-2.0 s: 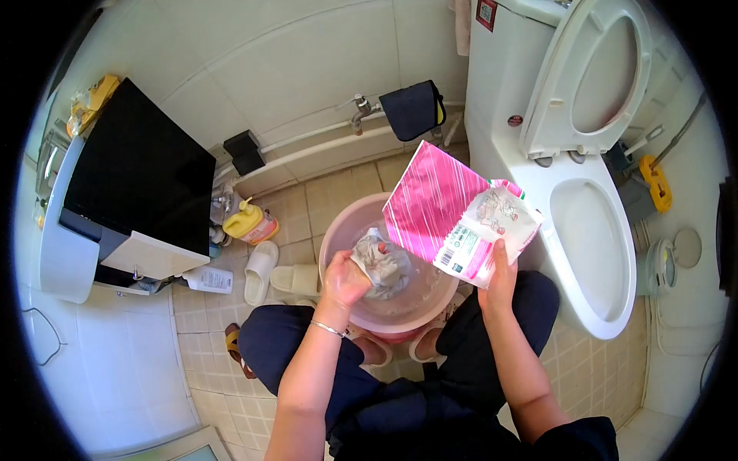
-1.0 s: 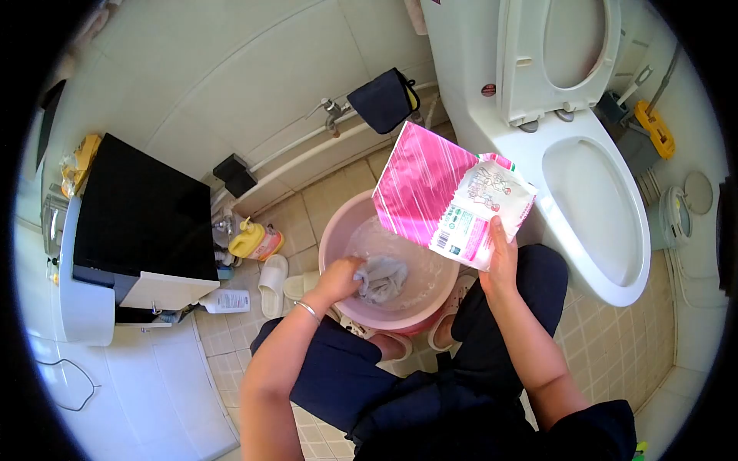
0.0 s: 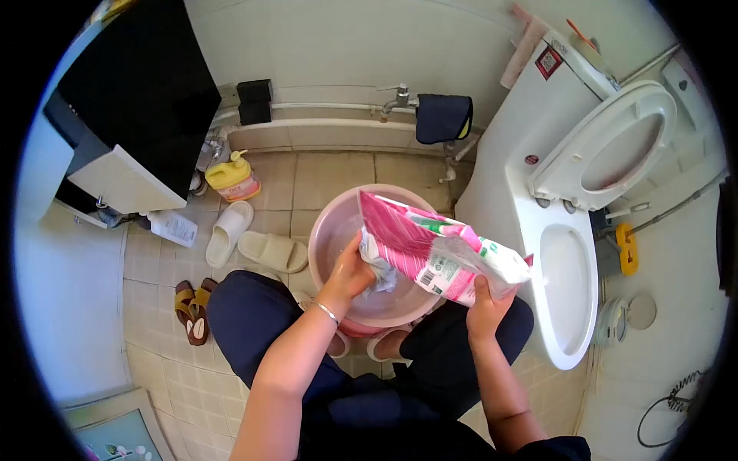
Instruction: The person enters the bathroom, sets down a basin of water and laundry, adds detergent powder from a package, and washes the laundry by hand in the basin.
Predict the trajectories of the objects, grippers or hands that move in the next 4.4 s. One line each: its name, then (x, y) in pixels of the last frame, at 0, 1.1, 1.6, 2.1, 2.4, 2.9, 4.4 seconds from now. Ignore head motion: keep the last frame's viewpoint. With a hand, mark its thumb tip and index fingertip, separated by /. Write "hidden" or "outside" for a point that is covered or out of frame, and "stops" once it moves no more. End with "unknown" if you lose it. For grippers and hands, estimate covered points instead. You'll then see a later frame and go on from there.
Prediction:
pink and white detergent bag: (442, 251) (451, 220) (573, 200) (560, 191) stops
wet white-gray garment: (382, 277) (376, 247) (384, 258) (383, 262) (385, 261) (388, 258) (383, 277)
left hand: (363, 234)/(379, 228) (357, 234)/(379, 230) (360, 235)/(379, 232) (359, 235)/(379, 234) (362, 236)/(381, 234) (375, 232)/(393, 236) (375, 238)/(383, 240)
right hand: (482, 277)/(505, 259) (466, 248)/(447, 238) (570, 225)/(562, 217) (553, 223)/(554, 221) (540, 223)/(540, 219) (404, 225)/(392, 226) (370, 235)/(372, 242)

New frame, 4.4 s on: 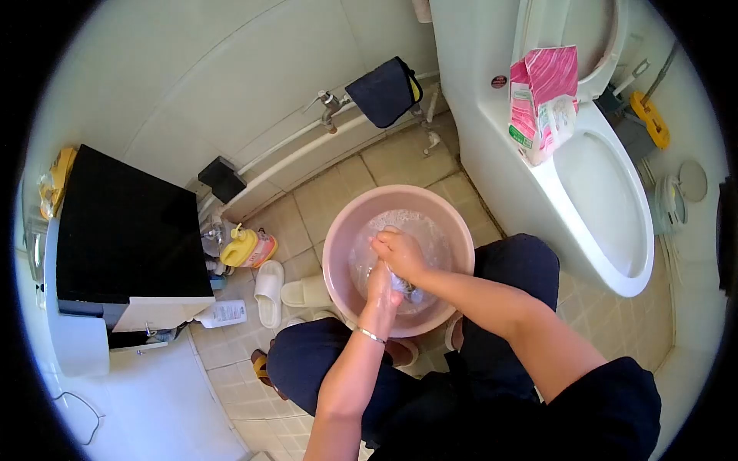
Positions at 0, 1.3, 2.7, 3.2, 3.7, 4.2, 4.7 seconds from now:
wet white-gray garment: (402, 286) (397, 268) (394, 260) (400, 296) (392, 288) (395, 280) (385, 268)
left hand: (379, 251)/(389, 248) (379, 248)/(395, 251) (365, 249)/(380, 245) (378, 255)/(395, 251) (369, 261)/(383, 258) (360, 259)/(375, 258) (363, 256)/(371, 255)
right hand: (369, 254)/(376, 258) (364, 274)/(371, 273) (385, 217)/(386, 231) (367, 267)/(376, 269) (379, 250)/(375, 240) (388, 238)/(384, 243) (380, 250)/(379, 243)

